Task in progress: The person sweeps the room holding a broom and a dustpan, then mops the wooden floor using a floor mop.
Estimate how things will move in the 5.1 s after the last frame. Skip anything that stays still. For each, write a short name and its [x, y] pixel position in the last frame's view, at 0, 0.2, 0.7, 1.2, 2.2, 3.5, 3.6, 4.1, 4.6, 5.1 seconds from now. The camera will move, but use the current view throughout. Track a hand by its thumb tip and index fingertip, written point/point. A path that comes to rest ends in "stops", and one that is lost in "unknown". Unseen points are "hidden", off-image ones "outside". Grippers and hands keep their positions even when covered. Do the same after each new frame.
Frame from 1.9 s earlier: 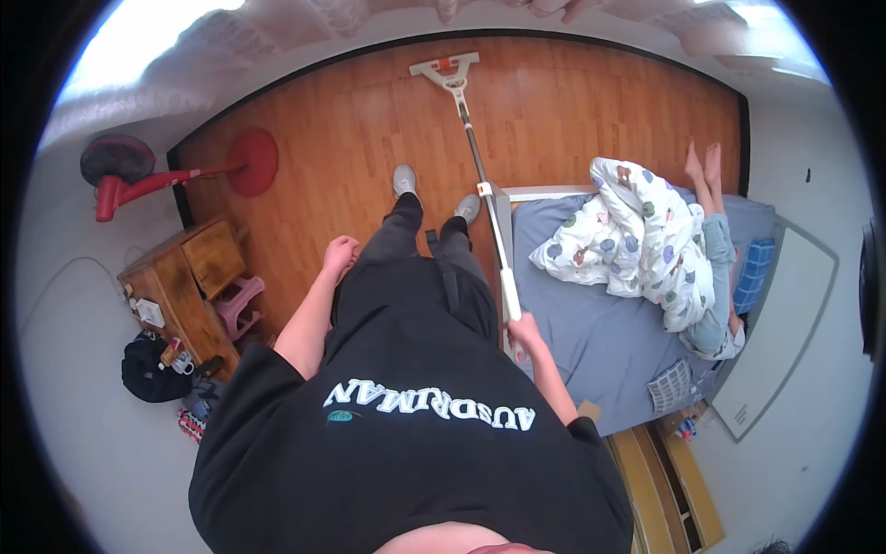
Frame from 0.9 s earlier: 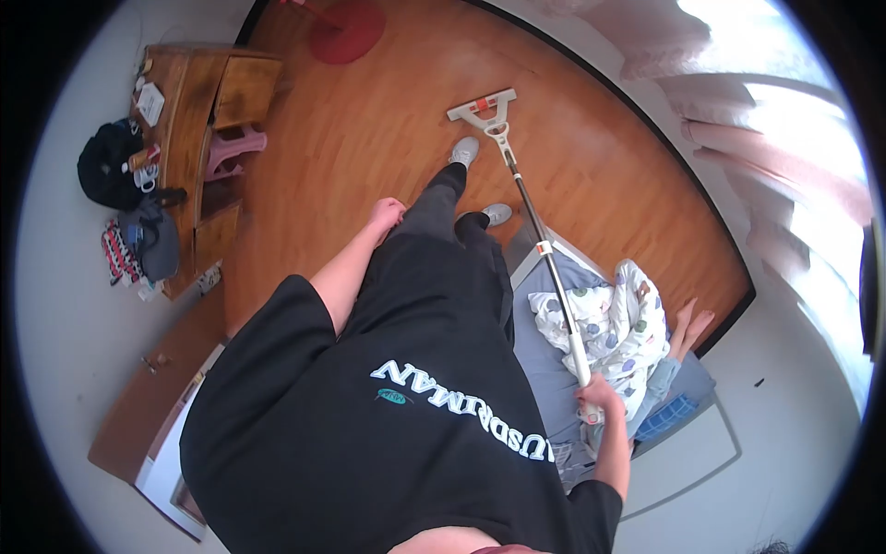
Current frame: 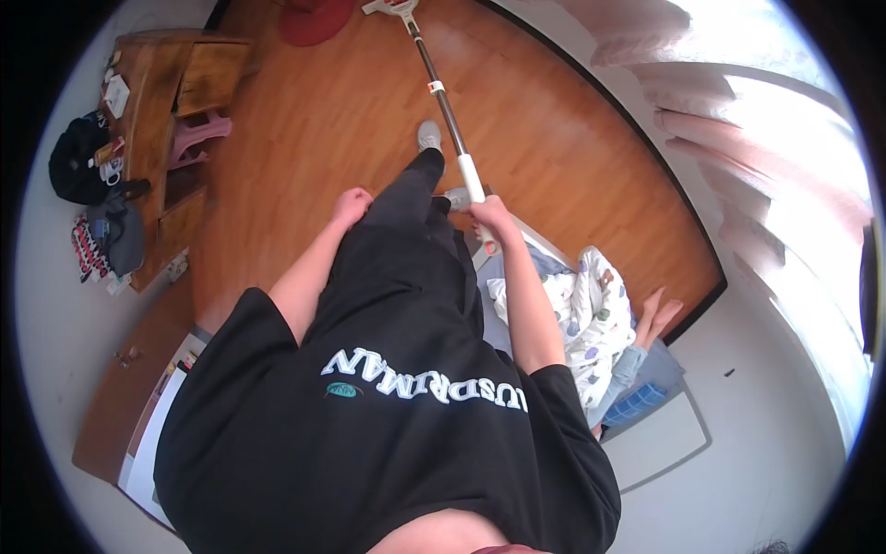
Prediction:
white sponge floor mop with metal pole: [439, 91] [466, 106] [530, 160] [508, 47] [489, 49] [437, 20] [465, 13] [490, 72] [440, 202] [391, 331]
left hand: [369, 199]/[370, 202] [380, 175]/[383, 180] [389, 142]/[392, 145] [425, 185]/[429, 187] [449, 158]/[457, 157] [519, 44]/[525, 41] [533, 66]/[536, 64] [619, 128]/[617, 130] [617, 182]/[615, 177] [593, 305]/[590, 299]
right hand: [466, 211]/[473, 218] [518, 243]/[525, 251] [651, 329]/[654, 333] [670, 97]/[672, 98] outside outside unknown

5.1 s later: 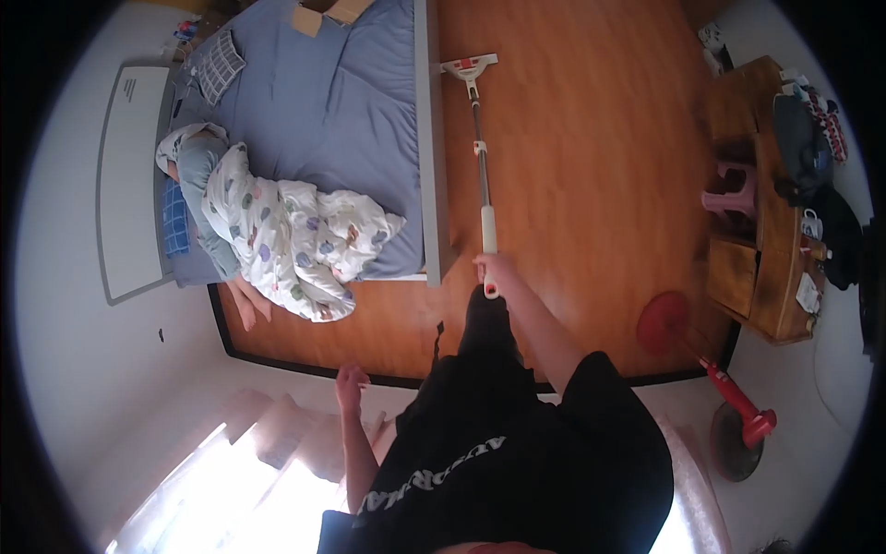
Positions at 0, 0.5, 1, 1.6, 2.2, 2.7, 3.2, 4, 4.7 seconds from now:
white sponge floor mop with metal pole: [480, 152] [472, 117] [503, 353] [512, 344] [513, 82] [551, 147] [555, 377] [587, 289] [588, 139]
left hand: [357, 369]/[361, 366] [387, 423]/[393, 423] [369, 375]/[372, 375] [387, 373]/[390, 373] [419, 361]/[422, 359] [412, 336]/[416, 335] [437, 368]/[440, 368] [450, 368]/[453, 368] [579, 320]/[579, 317]
right hand: [476, 259]/[481, 264] [491, 190]/[496, 197] [507, 479]/[508, 484] [521, 488]/[521, 492] [545, 164]/[550, 166] [584, 254]/[588, 259] [544, 504]/[544, 510] [598, 418]/[600, 423] [579, 229]/[583, 234]

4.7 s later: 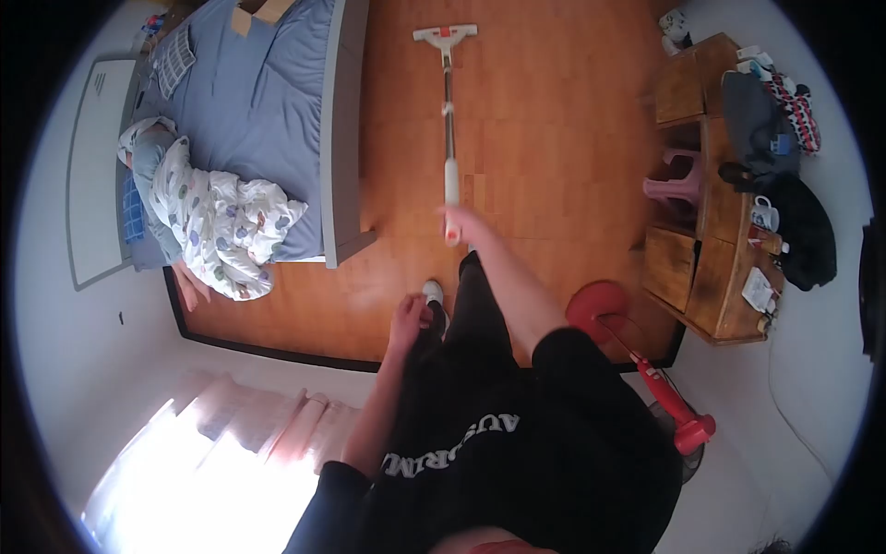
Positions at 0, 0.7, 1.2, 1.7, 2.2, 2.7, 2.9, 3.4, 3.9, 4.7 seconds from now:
white sponge floor mop with metal pole: [448, 116] [430, 353] [506, 436] [527, 354] [560, 138] [562, 144] [573, 245] [644, 402] [611, 380] [632, 164]
left hand: [426, 302]/[430, 299] [412, 461]/[410, 443] [480, 534]/[477, 520] [511, 449]/[508, 438] [551, 221]/[550, 225] [549, 237]/[545, 228] [547, 357]/[538, 342] [645, 476]/[629, 467] [648, 429]/[643, 422] [533, 362]/[530, 366]
right hand: [437, 209]/[442, 215] [441, 447]/[439, 435] [625, 414]/[619, 414] [642, 410]/[636, 410] [660, 388]/[653, 387] [643, 398]/[636, 399] [644, 391]/[637, 392] [623, 449]/[616, 444] [615, 488]/[615, 493] [634, 256]/[634, 262]

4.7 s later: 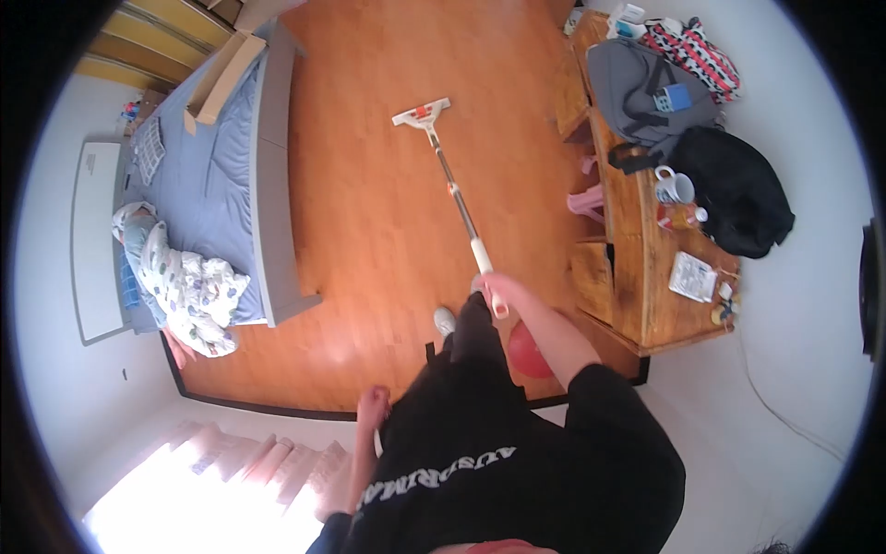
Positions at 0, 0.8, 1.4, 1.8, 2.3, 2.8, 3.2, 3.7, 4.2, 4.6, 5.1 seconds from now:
white sponge floor mop with metal pole: [454, 190] [474, 256] [501, 429] [521, 400] [518, 205] [496, 112] [531, 315] [529, 324] [585, 299] [571, 185] [507, 40]
left hand: [386, 391]/[388, 395] [371, 427]/[375, 425] [379, 397]/[380, 397] [380, 408]/[383, 409] [387, 365]/[390, 366] [400, 402]/[404, 401] [381, 358]/[384, 359] [405, 347]/[409, 348] [415, 319]/[418, 322] [462, 260]/[463, 263] [473, 81]/[476, 93]
right hand: [479, 279]/[481, 286] [501, 352]/[506, 358] [502, 541]/[503, 550] [535, 515]/[538, 521] [550, 309]/[554, 315] [519, 188]/[522, 192] [545, 446]/[549, 454] [539, 515]/[540, 520] [616, 426]/[618, 427] [604, 297]/[606, 304] [509, 98]/[517, 102]

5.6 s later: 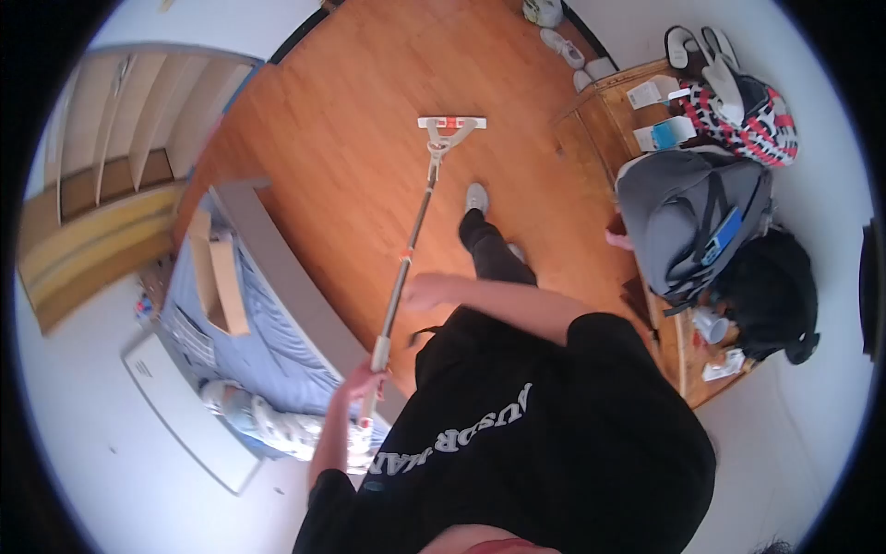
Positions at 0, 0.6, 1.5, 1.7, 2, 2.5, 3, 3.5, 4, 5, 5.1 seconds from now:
white sponge floor mop with metal pole: [407, 258] [337, 199] [323, 135] [312, 187] [291, 184] [239, 164] [235, 63] [289, 26] outside [179, 79] [186, 72]
left hand: [389, 372]/[387, 363] [248, 291]/[249, 280] [248, 206]/[249, 204] [238, 275]/[240, 273] [261, 301]/[263, 300] [257, 230]/[255, 232] [277, 63]/[282, 64] [293, 28]/[301, 33] [242, 91]/[247, 91] [232, 44]/[236, 43] [234, 44]/[239, 42]
right hand: [409, 308]/[420, 305] [543, 260]/[535, 265] [387, 246]/[386, 246] [390, 238]/[390, 239] [385, 207]/[385, 211] [340, 131]/[343, 138] [246, 66]/[262, 73] outside outside [204, 42]/[212, 31] [211, 31]/[221, 18]

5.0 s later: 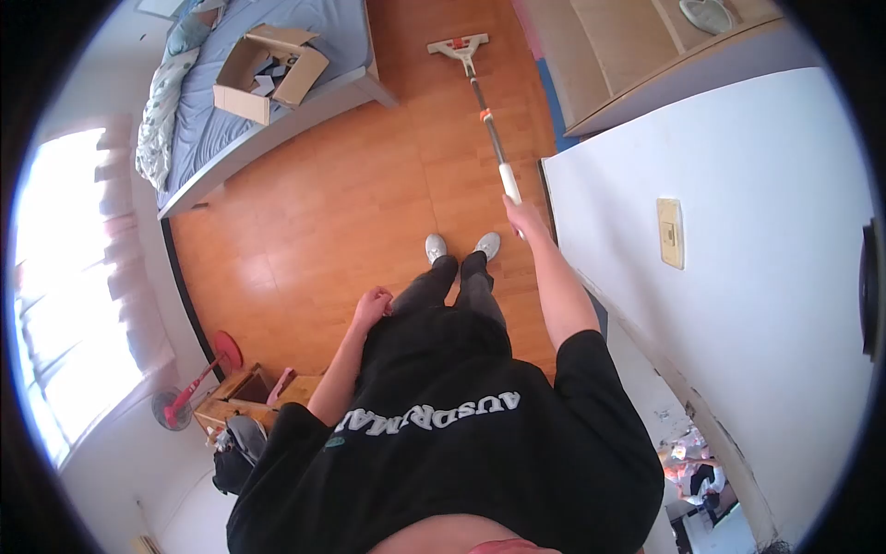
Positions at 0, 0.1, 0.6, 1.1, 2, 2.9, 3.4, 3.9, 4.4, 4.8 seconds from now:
white sponge floor mop with metal pole: [489, 122] [494, 137] [498, 194] [433, 75] [446, 67] [457, 68] [448, 49] [443, 41] [455, 30] [436, 38]
left hand: [388, 295]/[391, 296] [389, 296]/[392, 297] [378, 268]/[382, 270] [414, 155]/[417, 167] [459, 84]/[458, 88] [474, 100]/[473, 103] [464, 87]/[464, 87] [461, 68]/[459, 69] [471, 54]/[466, 56] [454, 67]/[451, 70]
right hand: [508, 203]/[515, 226] [518, 223]/[525, 249] [532, 304]/[540, 330] [455, 146]/[463, 175] [464, 95]/[454, 106] [478, 81]/[466, 97] [461, 77]/[447, 89] [446, 64]/[434, 73] [474, 38]/[465, 48] [441, 52]/[429, 63]

